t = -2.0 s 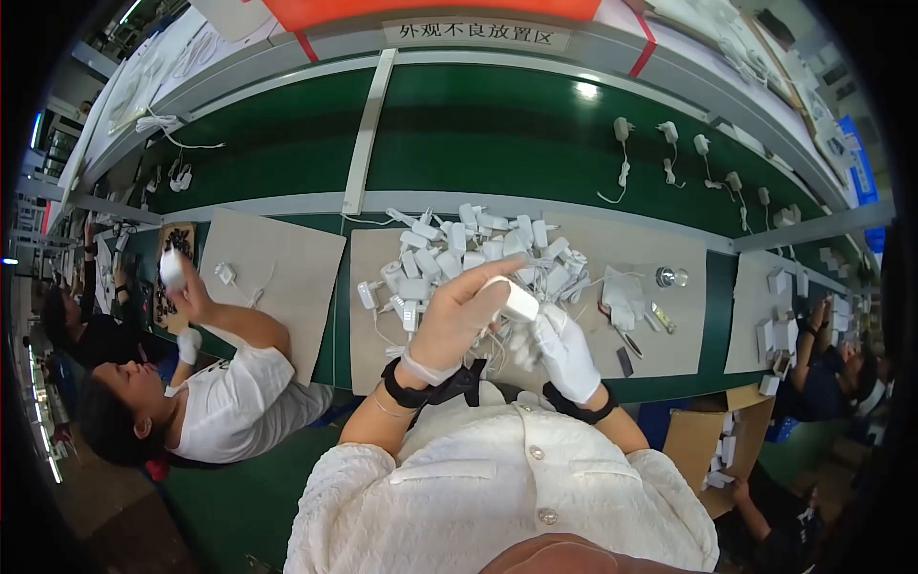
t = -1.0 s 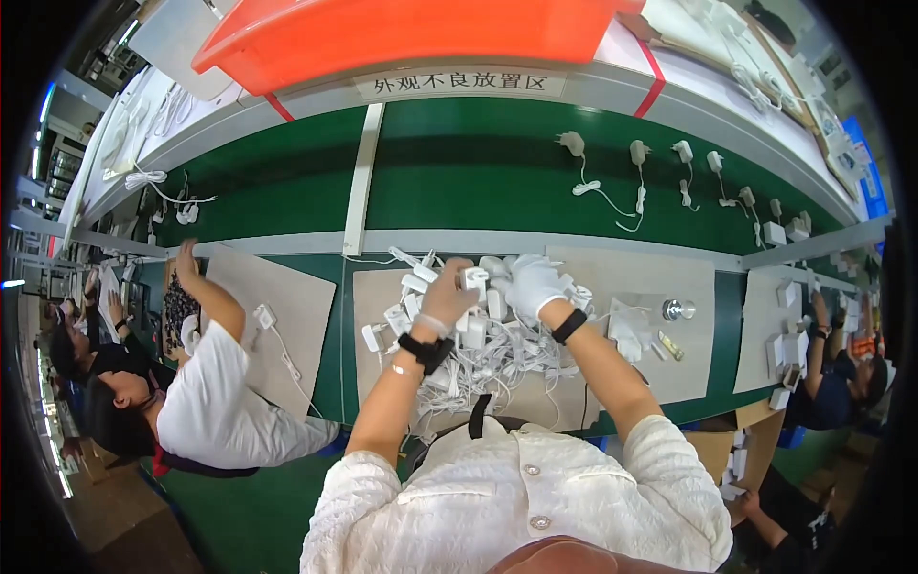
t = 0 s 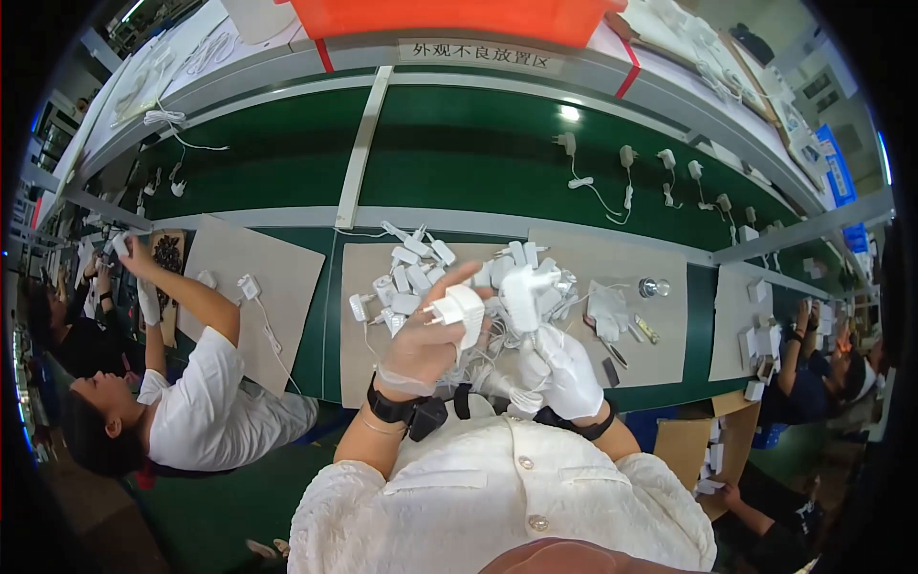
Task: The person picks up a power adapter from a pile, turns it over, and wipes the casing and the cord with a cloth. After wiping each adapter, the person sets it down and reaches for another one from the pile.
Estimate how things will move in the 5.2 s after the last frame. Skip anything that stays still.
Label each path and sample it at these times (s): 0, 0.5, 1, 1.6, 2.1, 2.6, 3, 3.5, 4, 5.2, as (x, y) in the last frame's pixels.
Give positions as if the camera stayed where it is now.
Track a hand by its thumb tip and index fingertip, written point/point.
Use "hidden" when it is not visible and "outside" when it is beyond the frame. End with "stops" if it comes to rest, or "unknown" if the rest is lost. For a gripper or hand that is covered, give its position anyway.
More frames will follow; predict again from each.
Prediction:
white power adapter with cord: (460, 309) (475, 299) (439, 286) (410, 312) (404, 311) (400, 310) (380, 238) (400, 211) (464, 229) (618, 155)
white power adapter with cord: (521, 298) (535, 308) (508, 268) (501, 296) (505, 302) (522, 155) (538, 152) stops
left hand: (461, 327)/(478, 270) (507, 318)/(509, 276) (488, 314)/(482, 278) (485, 316)/(453, 291) (465, 302)/(445, 286) (462, 340)/(451, 302) (424, 280)/(423, 247) (386, 227)/(434, 206) (453, 255)/(464, 227) (382, 302)/(360, 282)
right hand: (540, 332)/(527, 343) (575, 334)/(559, 364) (519, 308)/(515, 289) (507, 307)/(503, 293) (510, 315)/(498, 292) (536, 187)/(543, 185) (439, 333)/(449, 326) (475, 275)/(470, 312) (481, 290)/(484, 306) (381, 269)/(386, 267)

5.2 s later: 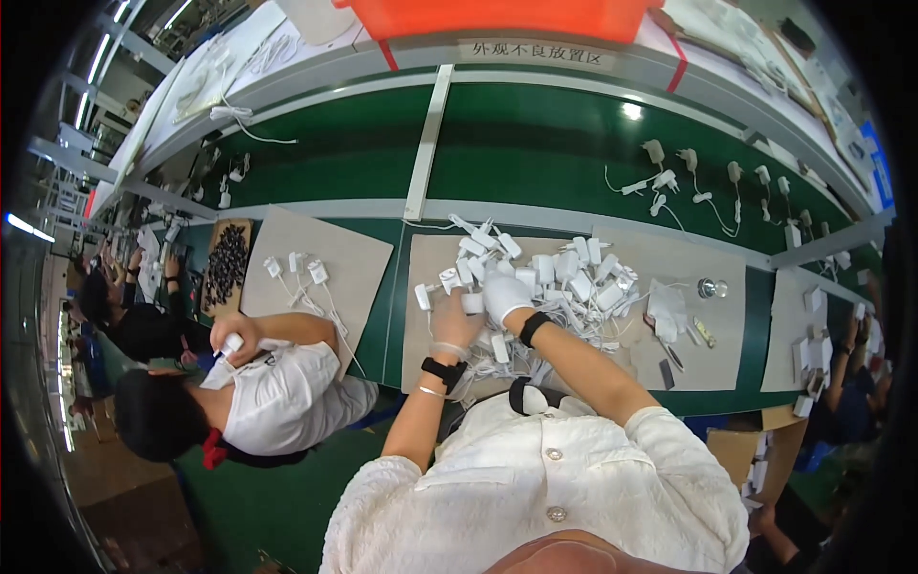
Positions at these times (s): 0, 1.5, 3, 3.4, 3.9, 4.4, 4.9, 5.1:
white power adapter with cord: (472, 303) (527, 401) (565, 353) (569, 371) (570, 360) (610, 334) (622, 336) (620, 343)
white power adapter with cord: (502, 268) (633, 331) (604, 350) (603, 350) (611, 344) hidden hidden hidden
left hand: (485, 313)/(464, 292) (547, 431)/(569, 390) (571, 364)/(573, 339) (577, 382)/(582, 367) (572, 369)/(586, 336) (595, 339)/(605, 305) (623, 366)/(623, 302) (624, 383)/(623, 309)
right hand: (485, 281)/(490, 278) (661, 359)/(646, 387) (590, 388)/(591, 370) (591, 372)/(594, 362) (603, 368)/(593, 371) (628, 363)/(610, 388) (621, 368)/(614, 364) (620, 372)/(614, 364)

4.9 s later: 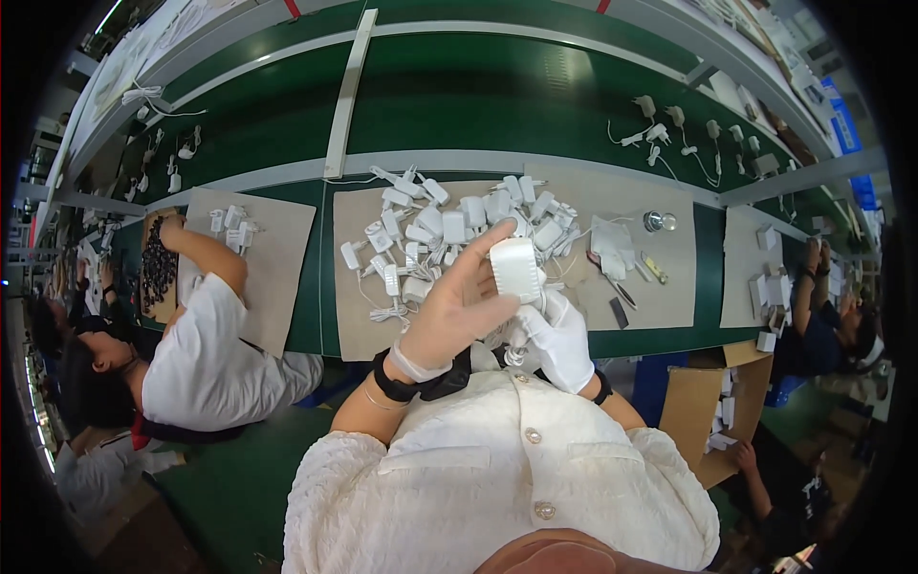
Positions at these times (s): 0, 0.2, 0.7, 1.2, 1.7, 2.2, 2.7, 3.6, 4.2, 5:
white power adapter with cord: (515, 268) (513, 276) (519, 288) (520, 284) (530, 292) (538, 283) (539, 293) (555, 256) (542, 277) (553, 121)
left hand: (520, 301)/(512, 228) (524, 321)/(513, 236) (524, 323)/(518, 253) (532, 328)/(523, 243) (532, 338)/(530, 264) (535, 328)/(530, 249) (540, 337)/(531, 257) (531, 276)/(537, 231) (554, 317)/(537, 257) (388, 248)/(379, 247)
right hand: (520, 305)/(512, 302) (519, 310)/(511, 301) (522, 313)/(513, 303) (527, 314)/(517, 302) (525, 325)/(522, 298) (527, 324)/(520, 313) (527, 328)/(518, 319) (569, 299)/(551, 316) (565, 313)/(546, 326) (581, 142)/(582, 144)

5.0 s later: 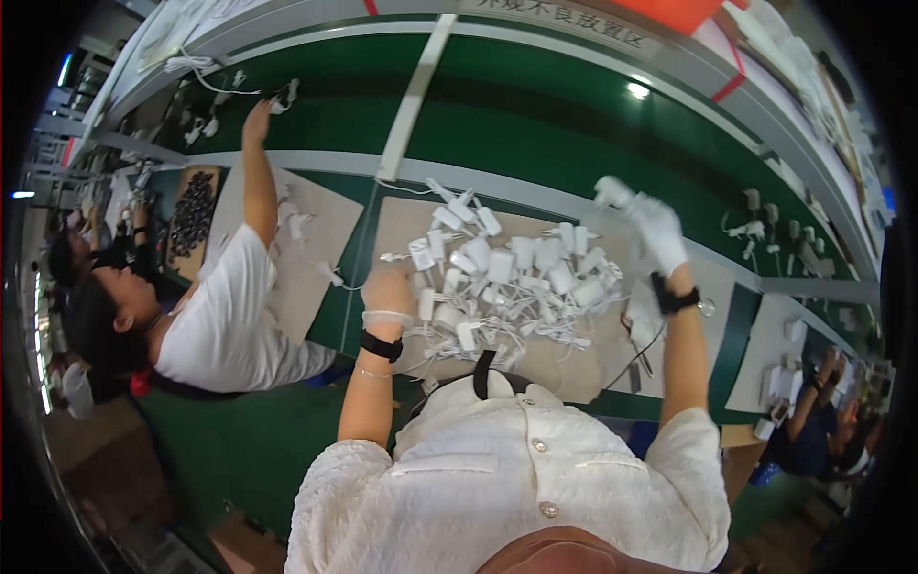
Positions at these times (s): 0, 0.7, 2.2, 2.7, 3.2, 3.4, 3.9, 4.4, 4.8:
white power adapter with cord: (614, 191) (681, 202) stops
white power adapter with cord: hidden (448, 318) (549, 440) (579, 405) (613, 331) (615, 305) (567, 322) (554, 338) (546, 339)
white power adapter with cord: hidden hidden hidden hidden hidden (467, 314) (503, 345) (499, 358) (498, 356)
left hand: (414, 272)/(405, 267) (437, 323)/(448, 289) (495, 335)/(524, 315) (505, 326)/(506, 320) (464, 296)/(440, 282) (477, 319)/(463, 284) (526, 316)/(539, 304) (525, 334)/(541, 319) (526, 339)/(536, 321)
right hand: (634, 209)/(634, 210) (495, 314)/(495, 287) (584, 376)/(566, 402) (563, 371)/(540, 370) (613, 335)/(585, 354) (615, 316)/(590, 338) (566, 332)/(543, 350) (559, 346)/(535, 359) (554, 347)/(530, 354)

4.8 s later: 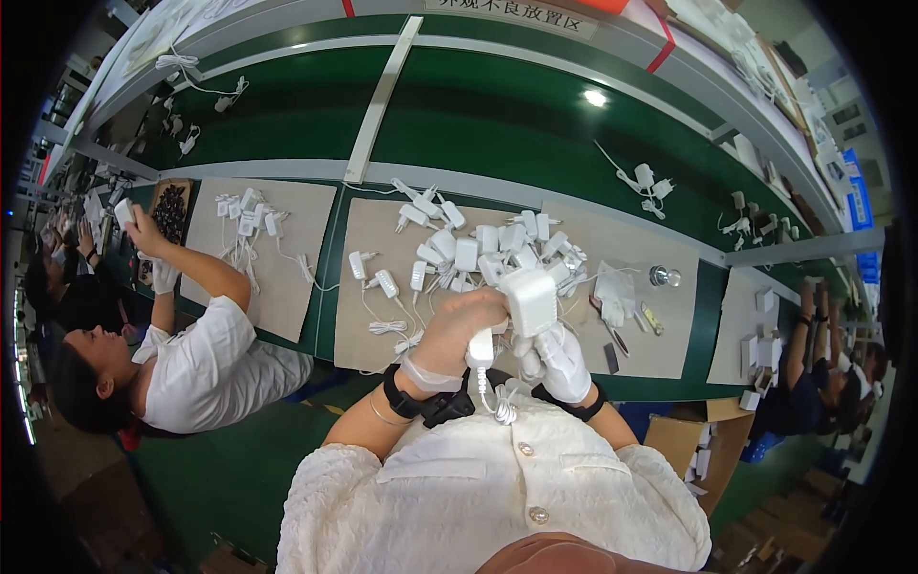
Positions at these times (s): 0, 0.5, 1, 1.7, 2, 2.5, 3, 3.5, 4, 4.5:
white power adapter with cord: (529, 301) (533, 289) (573, 284) (614, 172) stops
white power adapter with cord: (480, 346) (484, 336) (501, 331) (529, 348) (485, 329) (519, 310) (514, 340) (510, 329) (517, 319) (530, 208)
left hand: (508, 326)/(516, 308) (508, 313)/(522, 308) (506, 299)/(524, 287) (446, 271)/(482, 301) (443, 287)/(477, 297) (486, 273)/(514, 263) (498, 284)/(529, 297) (495, 283)/(524, 294) (470, 267)/(487, 268) (359, 269)/(347, 250)
right hand: (537, 333)/(513, 344) (534, 327)/(514, 337) (551, 324)/(530, 352) (595, 181)/(599, 182) (513, 299)/(501, 293) (553, 309)/(550, 335) (542, 358)/(531, 374) (552, 345)/(542, 357) (524, 343)/(510, 332) (548, 224)/(548, 231)

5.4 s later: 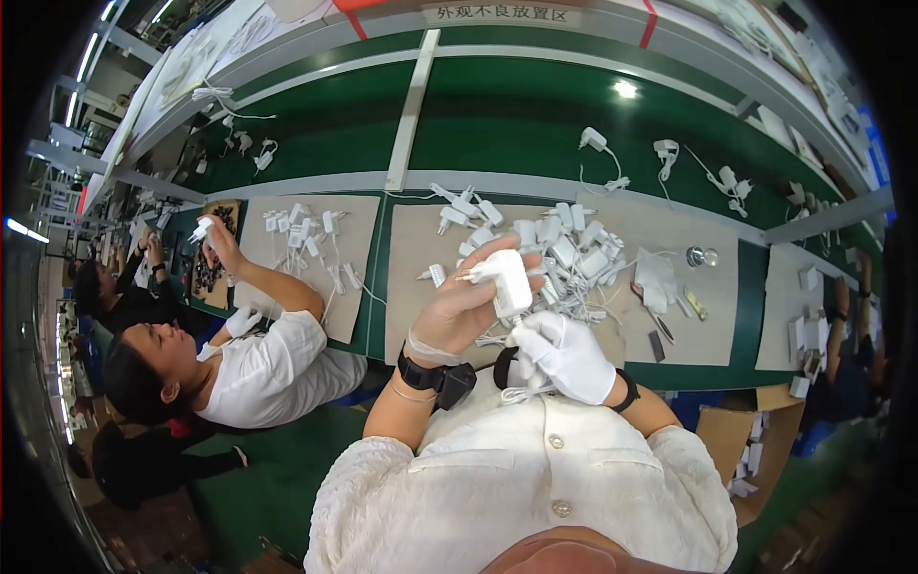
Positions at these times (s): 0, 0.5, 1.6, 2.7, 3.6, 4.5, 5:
white power adapter with cord: (509, 281) (531, 286) (540, 298) (574, 214) (614, 162) stops
white power adapter with cord: (438, 274) (438, 274) (438, 274) (434, 278) (519, 265) (525, 299) (543, 285)
left hand: (492, 282)/(512, 238) (523, 278)/(527, 266) (514, 281)/(548, 270) (443, 279)/(431, 268) (508, 274)/(514, 243) (515, 277)/(539, 250) (514, 259)/(532, 268)
right hand: (523, 326)/(513, 343) (560, 315)/(545, 332) (536, 335)/(534, 340) (602, 253)/(591, 265) (534, 309)/(527, 312) (541, 328)/(539, 338) (567, 311)/(552, 327)

